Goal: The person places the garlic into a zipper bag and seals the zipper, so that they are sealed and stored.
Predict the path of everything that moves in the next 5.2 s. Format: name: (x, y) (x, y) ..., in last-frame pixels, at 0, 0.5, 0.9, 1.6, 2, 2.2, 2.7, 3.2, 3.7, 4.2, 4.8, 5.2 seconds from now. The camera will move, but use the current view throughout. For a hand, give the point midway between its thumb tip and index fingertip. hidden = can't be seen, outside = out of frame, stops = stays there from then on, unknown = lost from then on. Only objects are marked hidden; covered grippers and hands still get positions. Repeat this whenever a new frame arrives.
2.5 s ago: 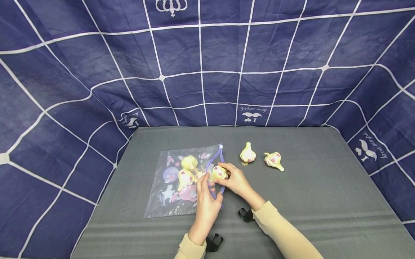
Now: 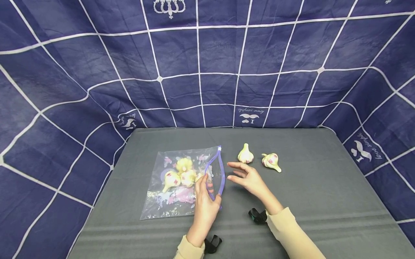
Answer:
garlic bulb: (270, 161) (270, 161) (270, 161) (270, 160) (270, 160) (270, 159) (270, 160) (270, 160) (269, 158) (265, 157) (256, 157) (243, 160)
right hand: (227, 172) (250, 166) (267, 165) (277, 162) (273, 158) (271, 158) (270, 159) (270, 159) (269, 158) (265, 156) (255, 157) (242, 160)

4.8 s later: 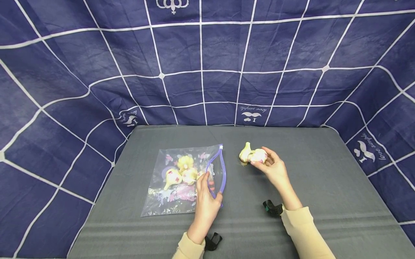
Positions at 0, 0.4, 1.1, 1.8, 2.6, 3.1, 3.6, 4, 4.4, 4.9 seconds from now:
garlic bulb: (258, 156) (245, 159) (225, 169) (218, 174) (213, 173) (203, 175) (200, 176) stops
right hand: (257, 156) (244, 159) (222, 170) (214, 175) (209, 175) (204, 181) (203, 182) (210, 175) (225, 170) (240, 161)

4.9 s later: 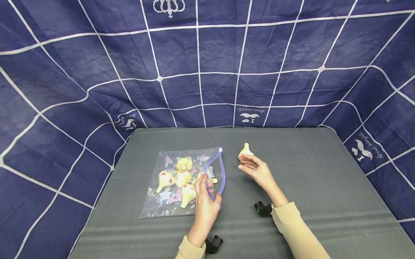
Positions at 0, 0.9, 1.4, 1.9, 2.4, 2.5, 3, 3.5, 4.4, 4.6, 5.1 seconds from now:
garlic bulb: (246, 153) (246, 153) (245, 155) (246, 155) (246, 155) (246, 155) (246, 156) (240, 159) (225, 169) (221, 172) (217, 175)
right hand: (239, 162) (253, 156) (249, 155) (245, 155) (245, 156) (245, 156) (246, 157) (240, 161) (223, 172) (220, 175) (215, 178)

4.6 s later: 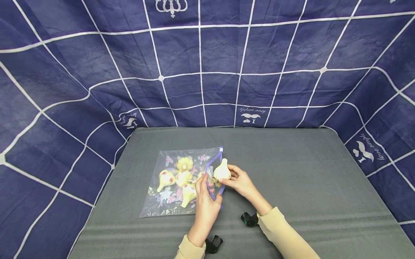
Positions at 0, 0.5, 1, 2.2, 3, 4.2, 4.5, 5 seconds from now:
garlic bulb: (222, 172) (217, 175) (216, 175) (204, 170) stops
left hand: (211, 187) (211, 186) (211, 186) (212, 187) (212, 187) (216, 188) (218, 190) (221, 194)
right hand: (221, 175) (215, 178) (215, 178) (207, 173) (209, 173) (224, 159) stops

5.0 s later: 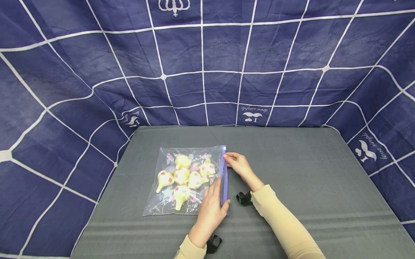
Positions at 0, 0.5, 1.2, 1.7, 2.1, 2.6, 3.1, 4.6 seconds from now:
left hand: (222, 192) (226, 199) (226, 207) (226, 198) (225, 182) (221, 162) (217, 147) (218, 148)

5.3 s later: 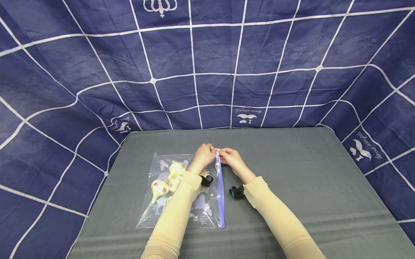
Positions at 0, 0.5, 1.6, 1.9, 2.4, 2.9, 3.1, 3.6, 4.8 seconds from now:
right hand: (215, 152) (214, 152) (211, 162) (212, 164) (212, 165) (211, 164) (211, 165) (212, 177) (218, 215)

